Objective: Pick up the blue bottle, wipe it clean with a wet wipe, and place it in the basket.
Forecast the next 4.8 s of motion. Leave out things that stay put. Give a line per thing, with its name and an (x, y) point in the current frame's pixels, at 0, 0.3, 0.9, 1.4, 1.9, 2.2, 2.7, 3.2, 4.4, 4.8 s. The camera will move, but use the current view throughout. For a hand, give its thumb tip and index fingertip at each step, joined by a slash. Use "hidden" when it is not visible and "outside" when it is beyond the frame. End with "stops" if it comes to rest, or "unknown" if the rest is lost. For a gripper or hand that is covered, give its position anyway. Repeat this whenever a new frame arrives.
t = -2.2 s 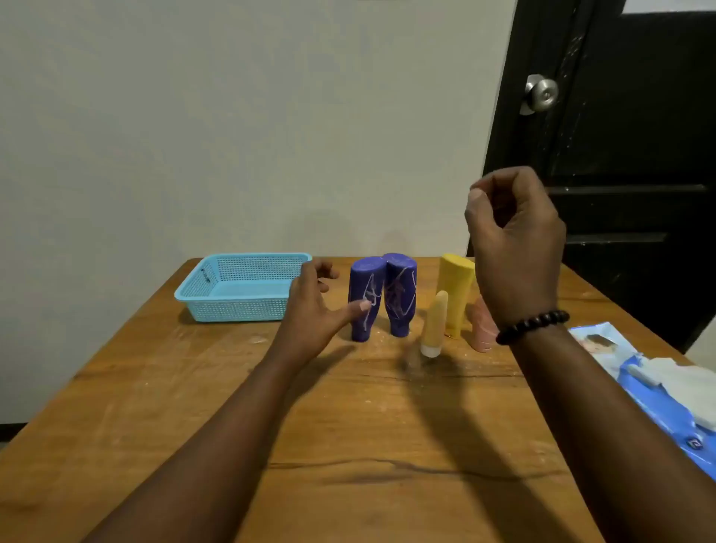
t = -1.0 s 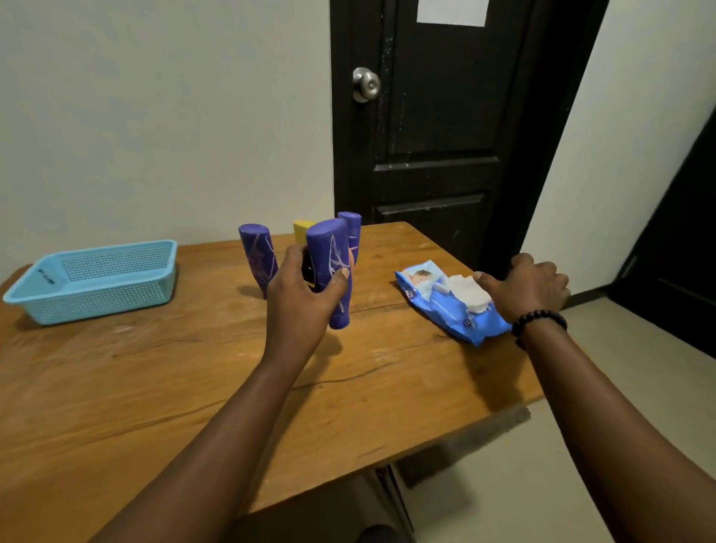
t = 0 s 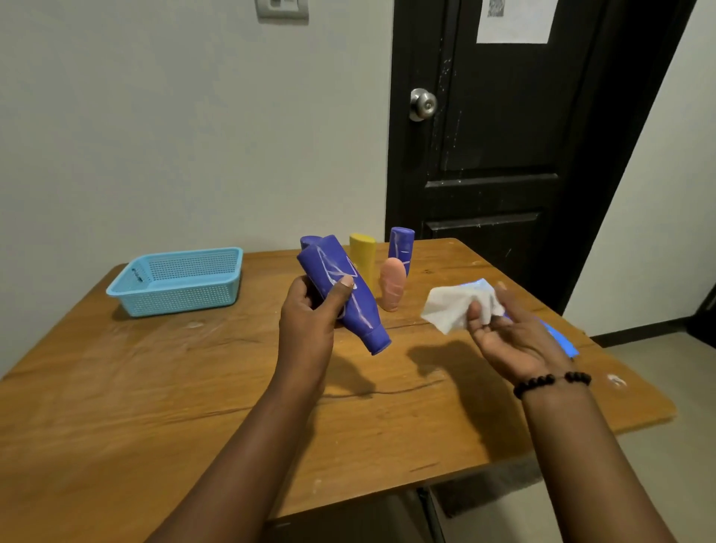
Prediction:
blue bottle: (342, 292) (324, 296) (309, 288) (288, 278) (292, 276) (292, 282) (283, 274) (269, 288) (308, 284) (303, 280)
white wet wipe: (459, 306) (413, 276) (345, 226) (321, 285) (329, 270) (336, 288) (326, 309) (362, 301) (351, 259) (347, 234)
left hand: (347, 279)/(339, 274) (322, 278)/(324, 280) (301, 267)/(311, 270) (279, 258)/(297, 259) (280, 253)/(294, 261) (280, 261)/(295, 263) (274, 253)/(284, 256) (250, 268)/(262, 266) (290, 274)/(313, 259) (274, 271)/(312, 258)
right hand: (490, 284)/(476, 290) (428, 263)/(425, 253) (332, 234)/(338, 214) (324, 300)/(315, 278) (328, 285)/(324, 264) (329, 301)/(329, 283) (320, 326)/(318, 313) (372, 302)/(356, 282) (350, 259)/(360, 226) (341, 227)/(341, 207)

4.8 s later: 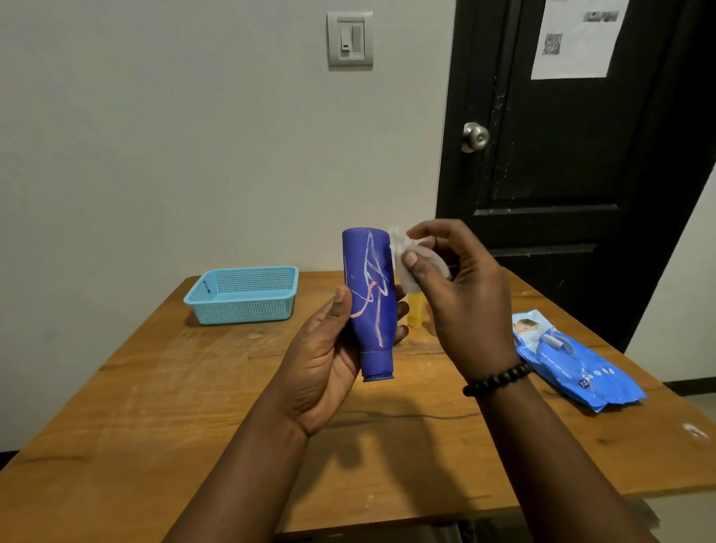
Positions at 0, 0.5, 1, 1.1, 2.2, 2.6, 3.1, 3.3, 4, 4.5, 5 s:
blue bottle: (371, 300) (353, 291) (366, 298) (362, 290) (343, 285) (349, 293) (331, 290) (327, 293) (347, 316) (353, 308) (347, 309)
white wet wipe: (414, 260) (377, 320) (388, 251) (374, 279) (354, 309) (349, 276) (359, 309) (351, 321) (372, 305) (364, 273) (363, 295)
left hand: (349, 290)/(378, 280) (329, 281)/(363, 272) (346, 284)/(377, 270) (343, 275)/(370, 268) (329, 276)/(347, 265) (335, 284)/(343, 264) (320, 281)/(332, 272) (315, 285)/(330, 277) (338, 294)/(360, 286) (341, 286)/(360, 277) (337, 287)/(356, 280)
right hand: (411, 254)/(412, 236) (376, 333)/(375, 313) (383, 257)/(388, 240) (380, 293)/(378, 274) (362, 324)/(360, 302) (353, 291)/(350, 270) (363, 318)/(361, 301) (362, 334)/(355, 312) (375, 312)/(375, 296) (371, 282)/(369, 264) (373, 310)/(372, 290)

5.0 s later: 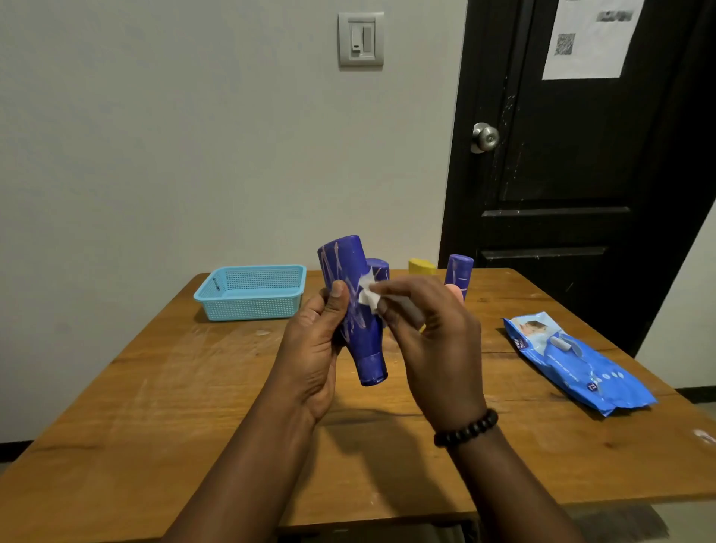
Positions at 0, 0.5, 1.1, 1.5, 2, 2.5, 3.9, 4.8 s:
blue bottle: (355, 307) (345, 302) (362, 321) (366, 317) (367, 321) (333, 319) (367, 310) (365, 307)
white wet wipe: (370, 292) (369, 314) (388, 270) (380, 292) (376, 277) (359, 347) (364, 251) (381, 274)
left hand: (344, 284)/(363, 278) (336, 282)/(351, 277) (360, 304)/(360, 287) (365, 296)/(367, 283) (364, 297)/(368, 286) (324, 297)/(325, 295) (363, 309)/(370, 287) (359, 311)/(364, 288)
right hand: (380, 308)/(380, 288) (376, 327)/(374, 309) (394, 276)/(393, 256) (387, 307)/(386, 288) (382, 283)/(382, 268) (362, 365)/(361, 343) (373, 257)/(371, 244) (387, 289)/(387, 269)

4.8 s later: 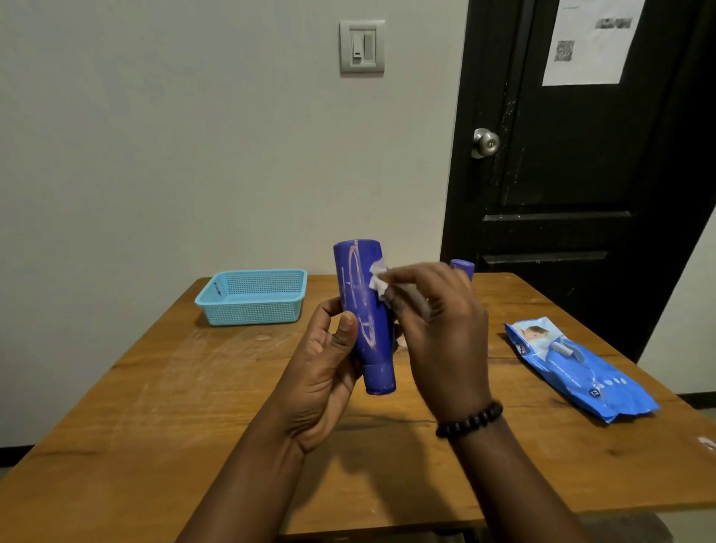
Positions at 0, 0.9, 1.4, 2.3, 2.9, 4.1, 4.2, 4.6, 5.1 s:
blue bottle: (367, 313) (363, 302) (365, 314) (350, 307) (372, 323) (338, 310) (342, 311) (327, 319) (326, 307)
white wet wipe: (383, 281) (370, 273) (367, 294) (373, 330) (385, 258) (369, 330) (365, 306) (381, 342) (377, 370)
left hand: (361, 318)/(365, 294) (350, 307)/(377, 290) (359, 316)/(376, 299) (328, 303)/(362, 296) (359, 315)/(382, 305) (330, 302)/(344, 292) (334, 301)/(347, 290) (321, 303)/(331, 301) (316, 294)/(329, 293)
right hand: (388, 296)/(389, 275) (374, 286)/(374, 269) (374, 304)/(373, 290) (377, 345)/(372, 323) (388, 265)/(384, 247) (379, 343)/(371, 320) (376, 321)/(370, 298) (390, 354)/(383, 332) (379, 360)/(366, 340)

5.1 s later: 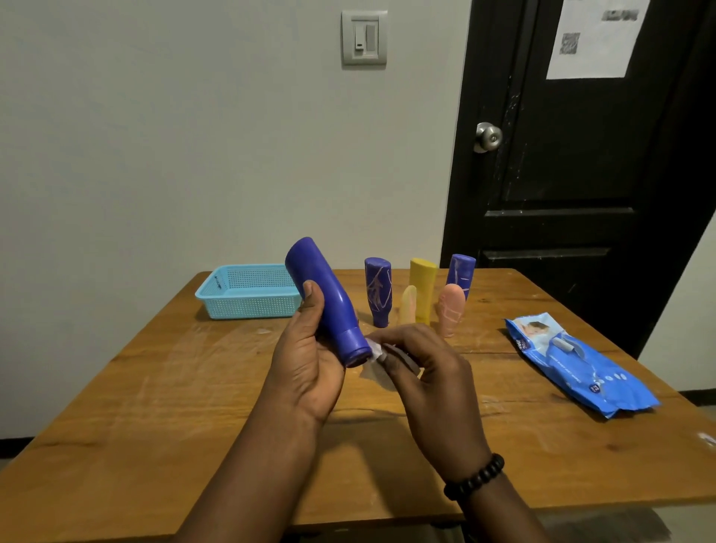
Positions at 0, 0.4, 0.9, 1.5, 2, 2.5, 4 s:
blue bottle: (327, 300) (324, 300) (310, 303) (348, 322) (346, 333) (354, 328) (357, 333)
white wet wipe: (378, 363) (375, 342) (383, 345) (403, 279) (369, 321) (410, 323) (375, 330)
left hand: (317, 286)/(330, 286) (314, 288)/(335, 283) (330, 308)/(306, 291) (366, 344)/(344, 311) (352, 353)/(345, 320) (365, 352)/(353, 320) (357, 313)/(361, 312)
right hand: (380, 353)/(367, 333) (382, 337)/(368, 318) (389, 338)/(371, 322) (410, 280)/(407, 264) (372, 334)/(369, 314) (415, 313)/(409, 302) (385, 350)/(373, 330)

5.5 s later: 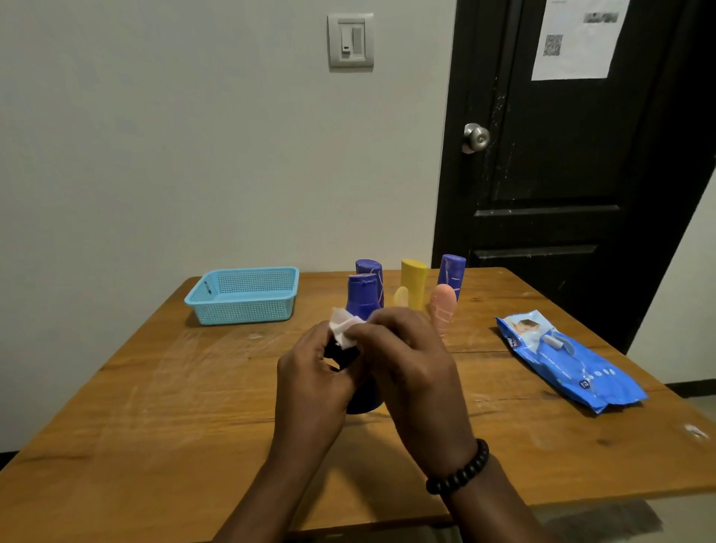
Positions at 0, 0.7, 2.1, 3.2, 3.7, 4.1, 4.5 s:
blue bottle: (361, 343) (362, 345) (349, 338) (365, 354) (318, 328) (322, 325) (326, 333)
white wet wipe: (345, 327) (425, 294) (367, 297) (375, 295) (370, 368) (362, 323) (367, 341)
left hand: (371, 353)/(364, 326) (377, 366)/(361, 336) (358, 360)/(344, 324) (376, 353)/(365, 330) (314, 317)/(317, 307) (317, 311)/(320, 305) (313, 321)/(330, 326)
right hand: (360, 349)/(354, 325) (427, 275)/(424, 255) (374, 314)/(370, 286) (392, 319)/(383, 288) (390, 377)/(372, 363) (380, 330)/(366, 311) (373, 362)/(372, 333)

